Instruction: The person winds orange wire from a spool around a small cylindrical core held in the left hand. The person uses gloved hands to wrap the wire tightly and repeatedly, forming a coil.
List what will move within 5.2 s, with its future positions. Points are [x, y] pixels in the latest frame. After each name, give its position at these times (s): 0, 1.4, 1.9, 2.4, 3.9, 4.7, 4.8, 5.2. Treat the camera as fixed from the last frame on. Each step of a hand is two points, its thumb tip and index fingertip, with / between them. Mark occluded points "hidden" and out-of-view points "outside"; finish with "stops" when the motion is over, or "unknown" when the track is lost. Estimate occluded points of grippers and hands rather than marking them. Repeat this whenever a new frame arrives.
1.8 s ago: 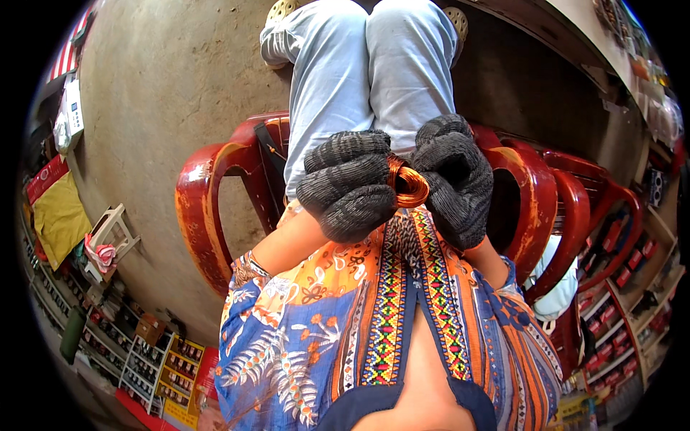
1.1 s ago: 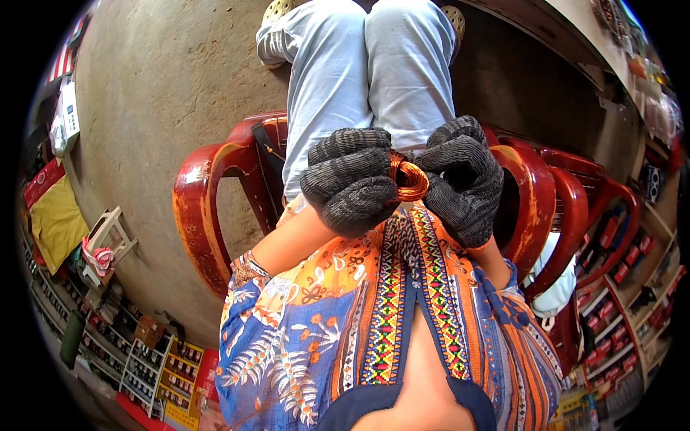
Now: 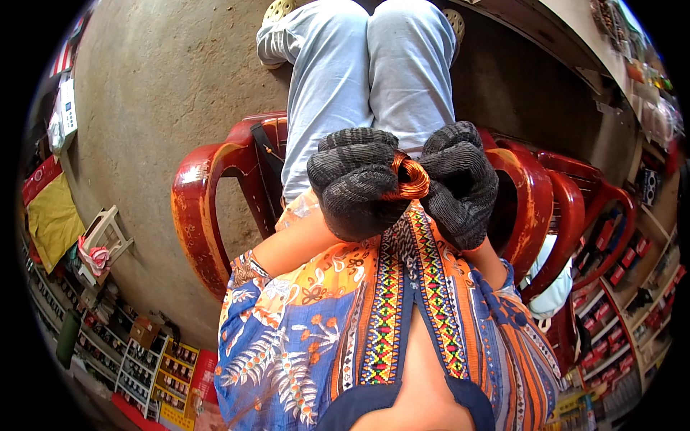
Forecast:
orange copper wire coil: [409, 177] [388, 126] [389, 142] [386, 137] [344, 117] [375, 142] [370, 144] [355, 175]
left hand: [417, 188]/[402, 178] [397, 151]/[405, 130] [376, 142]/[410, 136] [375, 137]/[403, 132] [330, 116]/[357, 98] [355, 150]/[391, 122] [353, 155]/[391, 126] [351, 170]/[373, 164]
right hand: [415, 185]/[425, 170] [462, 130]/[461, 123] [448, 136]/[442, 125] [437, 139]/[434, 131] [551, 124]/[551, 104] [464, 142]/[446, 131] [460, 147]/[440, 140] [420, 183]/[415, 169]

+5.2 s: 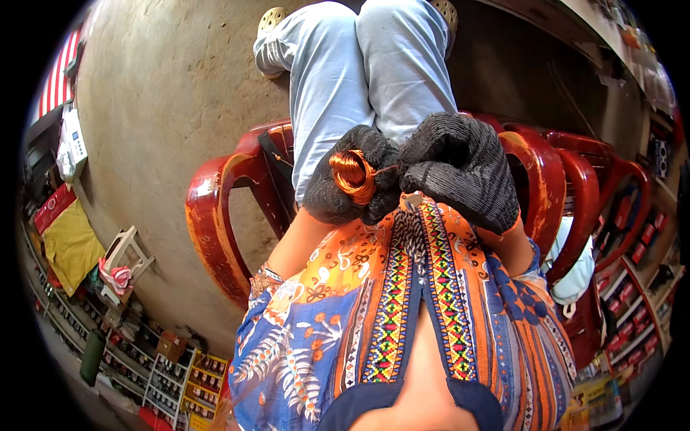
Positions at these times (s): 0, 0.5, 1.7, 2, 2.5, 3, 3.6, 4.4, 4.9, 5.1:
orange copper wire coil: [353, 175] [348, 179] [375, 133] [372, 129] [370, 120] [370, 114] [363, 114] [343, 110] [352, 122] [343, 108]
left hand: [347, 170]/[369, 162] [349, 170]/[367, 165] [398, 160]/[382, 117] [403, 148]/[382, 111] [391, 143]/[378, 101] [387, 134]/[378, 94] [385, 131]/[375, 98] [364, 128]/[354, 90] [367, 133]/[358, 101] [335, 108]/[350, 89]
right hand: [413, 175]/[407, 162] [418, 179]/[413, 151] [404, 144]/[402, 109] [388, 153]/[390, 110] [385, 136]/[396, 103] [387, 131]/[392, 109] [432, 113]/[418, 110] [389, 146]/[386, 122] [389, 174]/[377, 159] [386, 202]/[374, 191]

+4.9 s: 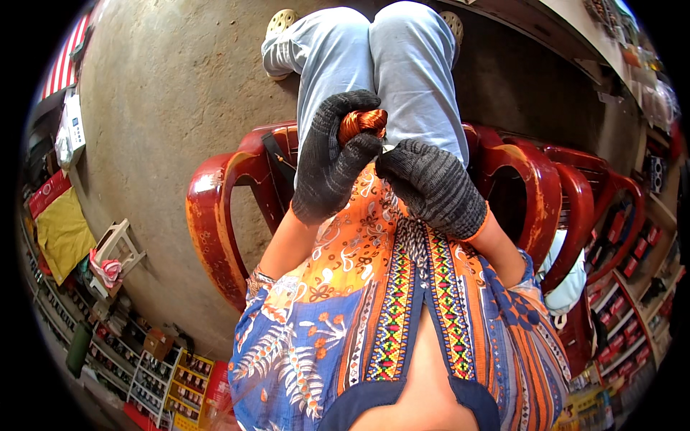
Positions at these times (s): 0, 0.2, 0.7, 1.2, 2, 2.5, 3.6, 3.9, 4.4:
orange copper wire coil: [362, 125] [355, 111] [374, 121] [396, 144] [328, 124] [345, 133] [352, 125] [356, 125] [364, 135]
left hand: [377, 137]/[370, 105] [347, 110]/[362, 93] [370, 120]/[380, 105] [406, 159]/[405, 125] [295, 122]/[332, 90] [317, 125]/[358, 105] [324, 109]/[369, 94] [325, 112]/[368, 98] [356, 137]/[377, 107]
right hand: [393, 180]/[382, 164] [389, 207]/[379, 195] [406, 206]/[392, 192] [433, 93]/[423, 83] [440, 106]/[438, 94] [405, 113]/[396, 95] [441, 101]/[437, 74] [440, 118]/[440, 98] [424, 103]/[408, 97]

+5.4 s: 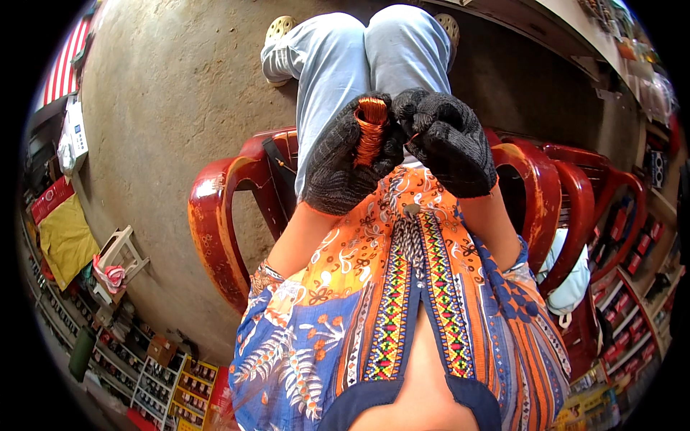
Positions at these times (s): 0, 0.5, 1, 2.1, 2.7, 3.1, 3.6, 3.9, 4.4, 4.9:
orange copper wire coil: [370, 129] [367, 130] [378, 129] [375, 135] [384, 138] [390, 140] [393, 137] stops
left hand: [365, 149]/[375, 104] [342, 121]/[381, 109] [361, 140]/[386, 111] [356, 123]/[386, 110] [363, 122]/[396, 116] [373, 125]/[400, 116] [377, 130]/[402, 113] [389, 137]/[399, 111] [395, 147]/[398, 112] [397, 148]/[400, 113]
right hand: [425, 129]/[413, 122] [418, 107]/[403, 100] [411, 109]/[398, 105] [415, 122]/[413, 104] [421, 130]/[416, 117] [422, 130]/[425, 115] [415, 124]/[409, 116] [407, 125]/[393, 117] [403, 141]/[391, 120] [413, 125]/[404, 110]

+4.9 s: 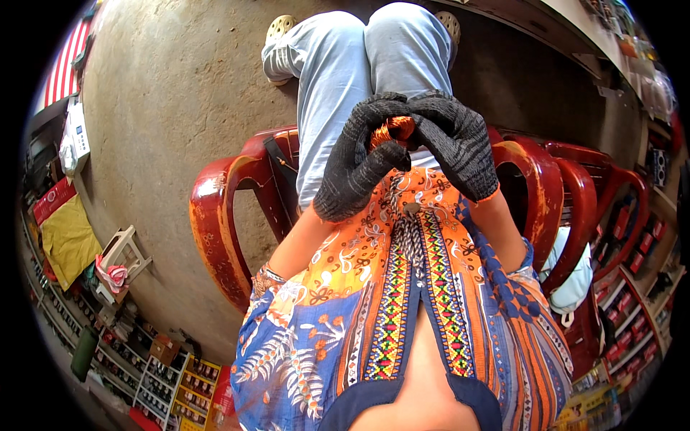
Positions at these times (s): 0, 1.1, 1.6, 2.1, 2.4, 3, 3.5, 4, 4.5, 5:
orange copper wire coil: [392, 130] [381, 133] [385, 117] [374, 112] [372, 114] [399, 129] [400, 142] [385, 123] stops
left hand: [398, 146]/[401, 111] [378, 128]/[394, 110] [381, 135]/[394, 105] [384, 126]/[380, 96] [385, 128]/[380, 97] [411, 152]/[401, 112] [407, 165]/[406, 116] [368, 124]/[394, 103] [355, 121]/[385, 104] [363, 117]/[390, 99]
right hand: [414, 123]/[405, 108] [398, 140]/[395, 107] [399, 136]/[400, 117] [444, 129]/[437, 133] [404, 136]/[401, 116] [437, 114]/[433, 101] [417, 107]/[414, 97] [425, 121]/[421, 109] [419, 119]/[413, 107] [410, 122]/[404, 110]

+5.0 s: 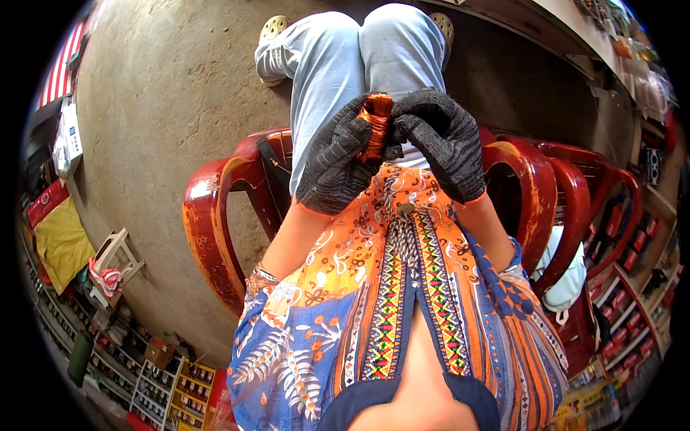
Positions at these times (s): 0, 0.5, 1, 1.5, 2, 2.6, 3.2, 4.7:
left hand: [357, 119]/[383, 101] [345, 123]/[387, 108] [356, 124]/[387, 106] [363, 127]/[391, 107] [384, 128]/[386, 102] [393, 133]/[383, 97] [354, 112]/[379, 98] [357, 116]/[389, 101]
right hand: [403, 124]/[398, 111] [411, 123]/[409, 113] [408, 118]/[414, 108] [408, 113]/[408, 100] [398, 119]/[396, 105] [403, 122]/[385, 107] [405, 108]/[396, 97] [425, 102]/[413, 98]

